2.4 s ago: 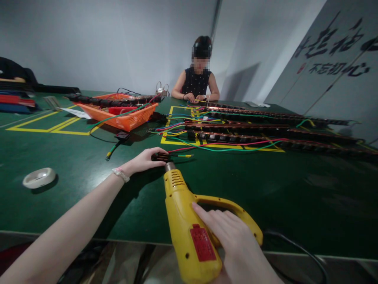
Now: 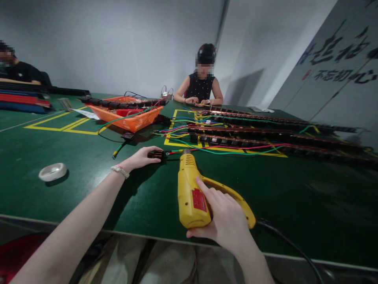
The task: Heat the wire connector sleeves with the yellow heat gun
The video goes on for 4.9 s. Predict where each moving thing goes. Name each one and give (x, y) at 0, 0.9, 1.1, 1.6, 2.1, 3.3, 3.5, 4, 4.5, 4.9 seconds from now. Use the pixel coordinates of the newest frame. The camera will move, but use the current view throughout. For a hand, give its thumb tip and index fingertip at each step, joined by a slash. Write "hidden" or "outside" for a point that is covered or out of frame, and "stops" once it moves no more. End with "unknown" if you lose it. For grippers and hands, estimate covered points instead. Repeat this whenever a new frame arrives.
yellow heat gun: (193, 193) (162, 197) (166, 196) (193, 193) (185, 193) (192, 193) (194, 193) (170, 198) (167, 199) (193, 192)
right hand: (187, 235)/(199, 178) (147, 251)/(167, 182) (154, 251)/(171, 182) (188, 237)/(199, 178) (176, 238)/(192, 180) (187, 237)/(199, 180) (186, 237)/(201, 180) (155, 249)/(176, 183) (158, 253)/(171, 184) (188, 235)/(200, 179)

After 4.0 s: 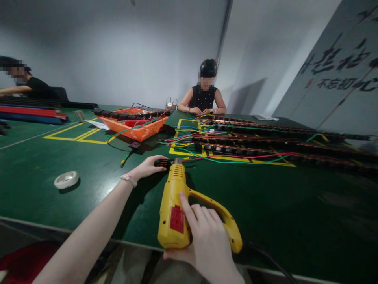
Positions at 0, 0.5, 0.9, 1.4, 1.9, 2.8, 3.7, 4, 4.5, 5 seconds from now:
yellow heat gun: (175, 208) (173, 209) (199, 202) (199, 202) (169, 207) (201, 199) (201, 199) (201, 199) (201, 199) (220, 213)
black connector with green wire: (162, 163) (161, 163) (161, 163) (161, 164) (161, 163) (162, 163) (155, 152) stops
black connector with yellow-tipped wire: (135, 146) (135, 146) (135, 146) (135, 146) (135, 146) (135, 146) (143, 144) (141, 146) (138, 138) (171, 154)
left hand: (167, 170)/(169, 160) (167, 169)/(169, 160) (167, 170)/(169, 160) (167, 169)/(169, 160) (167, 169)/(169, 161) (167, 170)/(169, 160) (148, 144)/(147, 140) (144, 149)/(141, 145) (144, 139)/(133, 124) (174, 158)/(170, 143)
right hand: (161, 261)/(182, 193) (164, 266)/(177, 194) (194, 248)/(205, 189) (189, 244)/(207, 190) (156, 262)/(176, 193) (192, 239)/(208, 187) (193, 239)/(209, 187) (193, 238)/(208, 187) (194, 239)/(207, 188) (218, 258)/(228, 198)

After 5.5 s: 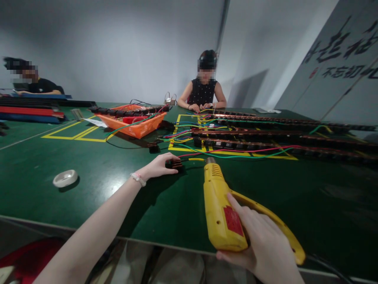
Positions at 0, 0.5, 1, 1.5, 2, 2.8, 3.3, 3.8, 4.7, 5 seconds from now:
yellow heat gun: (222, 209) (200, 211) (198, 209) (215, 203) (197, 203) (205, 198) (207, 197) (183, 203) (213, 195) (209, 197)
black connector with yellow-tipped wire: (173, 164) (177, 165) (175, 164) (175, 164) (181, 165) (178, 164) (176, 164) stops
right hand: (217, 251)/(231, 195) (191, 264)/(208, 197) (193, 264)/(204, 193) (212, 245)/(224, 191) (185, 247)/(206, 192) (198, 240)/(214, 186) (198, 233)/(217, 187) (169, 249)/(191, 190) (205, 229)/(222, 185) (199, 231)/(220, 186)

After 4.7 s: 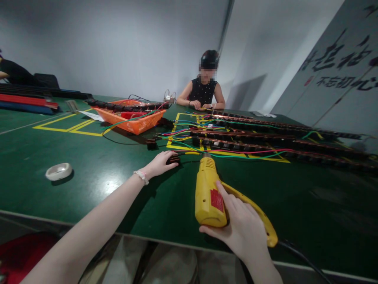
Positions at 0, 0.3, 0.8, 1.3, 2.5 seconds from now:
yellow heat gun: (210, 193) (206, 195) (175, 194) (178, 194) (199, 198)
black connector with yellow-tipped wire: (173, 159) (173, 159) (171, 158) (168, 158) (151, 149)
left hand: (178, 164)/(178, 155) (178, 164)/(178, 155) (175, 162)/(177, 154) (172, 162)/(173, 155) (157, 153)/(155, 147)
right hand: (201, 225)/(219, 183) (195, 227)/(217, 184) (162, 229)/(186, 182) (165, 237)/(185, 182) (191, 237)/(209, 183)

